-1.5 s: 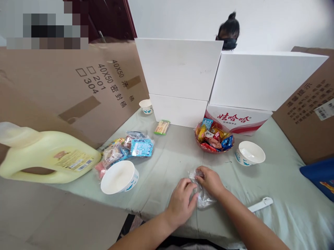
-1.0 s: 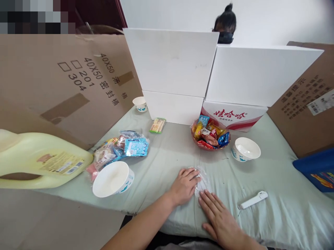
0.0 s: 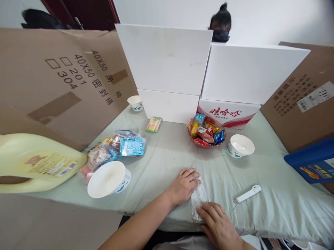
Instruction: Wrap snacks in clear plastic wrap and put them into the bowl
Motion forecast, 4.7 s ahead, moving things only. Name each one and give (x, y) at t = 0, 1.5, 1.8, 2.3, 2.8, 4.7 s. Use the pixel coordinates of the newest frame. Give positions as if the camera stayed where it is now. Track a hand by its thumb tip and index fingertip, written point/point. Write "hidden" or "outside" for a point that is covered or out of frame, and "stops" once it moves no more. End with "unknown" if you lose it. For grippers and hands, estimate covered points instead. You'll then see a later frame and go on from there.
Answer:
clear plastic wrap sheet: (200, 199) (196, 184) (200, 183) (192, 177) (233, 147) hidden
clear plastic wrap sheet: (153, 125) (153, 125) (153, 125) (153, 125) (153, 125) (177, 144)
green-edged cracker packets: (153, 125) (153, 125) (153, 125) (153, 125) (153, 125) (177, 144)
left hand: (196, 186)/(202, 183) (196, 189)/(197, 183) (194, 183)/(194, 184) (186, 174)/(190, 172) (190, 176)/(192, 178) (175, 150)/(176, 144)
right hand: (203, 222)/(197, 214) (200, 177)/(197, 176) (207, 172)/(205, 171) (196, 188)/(190, 177) (236, 151)/(230, 148) (245, 202)/(240, 191)

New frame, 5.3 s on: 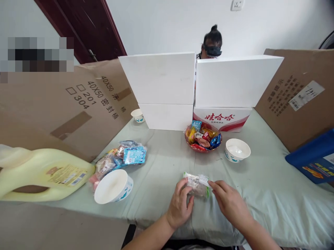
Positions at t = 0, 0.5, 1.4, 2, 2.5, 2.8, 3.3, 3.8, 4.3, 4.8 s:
clear plastic wrap sheet: (197, 185) (197, 186) (184, 182) (190, 183) (185, 186) (186, 184) (187, 182) (196, 183) (203, 184) (200, 185)
green-edged cracker packets: (197, 185) (197, 185) (194, 183) (195, 183) (193, 184) (191, 183) (195, 182) (203, 183) stops
white utility knife: (206, 183) (234, 190) (243, 202) stops
left hand: (189, 196)/(191, 189) (190, 188)/(194, 183) (189, 193)/(191, 193) (186, 183)/(188, 181) (186, 200)/(187, 199) (181, 189)/(183, 179) (170, 191)/(173, 193) (179, 197)/(184, 196) (184, 193)/(185, 174) (182, 203)/(186, 207)
right hand: (215, 191)/(207, 183) (243, 194)/(239, 190) (202, 202)/(198, 199) (205, 180)/(201, 175) (206, 177)/(201, 178) (196, 191)/(196, 174) (201, 191)/(206, 181) (223, 184)/(219, 187) (227, 192)/(222, 169) (210, 179)/(203, 174)

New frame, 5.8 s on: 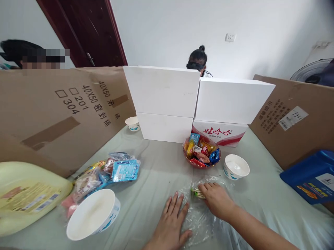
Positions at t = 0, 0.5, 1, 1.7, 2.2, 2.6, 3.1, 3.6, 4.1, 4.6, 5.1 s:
clear plastic wrap sheet: (201, 212) (207, 203) (207, 206) (194, 224) (195, 240) (195, 238) (196, 230) (196, 219) (195, 212) (196, 208) (192, 208)
green-edged cracker packets: (198, 191) (204, 132) (194, 139) stops
left hand: (187, 233)/(190, 204) (189, 220)/(189, 204) (187, 217)/(188, 204) (169, 213)/(168, 195) (178, 212)/(178, 197) (186, 211)/(188, 191) outside (163, 223)/(165, 223) (169, 188)/(168, 180) (190, 211)/(193, 199) (166, 222)/(169, 203)
right hand: (206, 199)/(199, 190) (201, 134)/(202, 130) (200, 141)/(201, 137) (221, 249)/(219, 247) unknown

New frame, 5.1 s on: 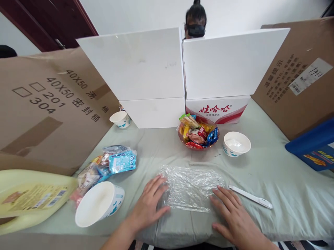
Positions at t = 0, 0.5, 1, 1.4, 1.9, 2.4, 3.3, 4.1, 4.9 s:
clear plastic wrap sheet: (191, 188) (190, 188) (192, 183) (188, 182) (194, 185) (195, 198) (194, 186) (195, 189) (193, 184)
left hand: (167, 202)/(169, 186) (155, 197)/(159, 197) (165, 172)/(164, 170) (178, 181)/(177, 173) (185, 190)/(188, 185) (209, 235)/(215, 227) (189, 177)/(190, 164) (193, 181)/(197, 177) (187, 182)/(194, 170)
right hand: (214, 219)/(210, 196) (226, 211)/(221, 209) (220, 182)/(219, 181) (196, 201)/(194, 178) (221, 194)/(217, 184) (219, 208)/(207, 202) (206, 207)/(203, 206) (199, 209)/(193, 203) (197, 177)/(197, 180)

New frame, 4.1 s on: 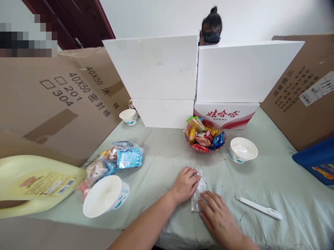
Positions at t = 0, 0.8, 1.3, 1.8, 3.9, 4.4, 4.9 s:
clear plastic wrap sheet: (199, 191) (197, 185) (197, 188) (193, 187) hidden hidden hidden
white utility knife: (259, 208) (259, 208) (259, 208) (259, 208) (259, 208) (249, 205) (213, 197)
blue snack packets: (129, 158) (129, 158) (129, 158) (129, 158) (135, 160) (203, 190) (202, 193)
clear plastic wrap sheet: (129, 158) (129, 158) (129, 158) (129, 158) (135, 160) (204, 190) (203, 193)
left hand: (198, 182)/(202, 179) (191, 183)/(199, 172) (192, 184)/(197, 184) (190, 179)/(194, 177) (132, 163)/(131, 155) (195, 198)/(202, 196) (192, 201)/(196, 189)
right hand: (203, 211)/(197, 205) (201, 179)/(201, 182) (201, 178)/(202, 181) (199, 189)/(193, 180) unknown

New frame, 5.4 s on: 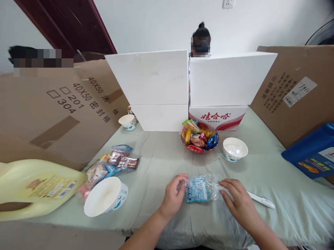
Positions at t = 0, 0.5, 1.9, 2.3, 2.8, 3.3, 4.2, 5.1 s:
blue snack packets: (198, 190) (194, 191) (195, 192) (200, 181) (207, 134) (211, 137) stops
clear plastic wrap sheet: (204, 189) (191, 194) (198, 201) (204, 203) (209, 191) (203, 198) (194, 205) (185, 186)
left hand: (184, 183)/(187, 182) (161, 200)/(169, 194) (192, 194)/(193, 181) (191, 195)/(190, 180) (190, 196)/(193, 189) (188, 194)/(191, 179) (159, 230)/(168, 231) (162, 178)/(164, 179)
right hand: (223, 190)/(219, 182) (209, 216)/(209, 222) (207, 201)/(193, 185) (210, 183)/(200, 176) (204, 136)/(210, 136) (204, 168)/(200, 164) (228, 237)/(216, 231) (206, 170)/(204, 171)

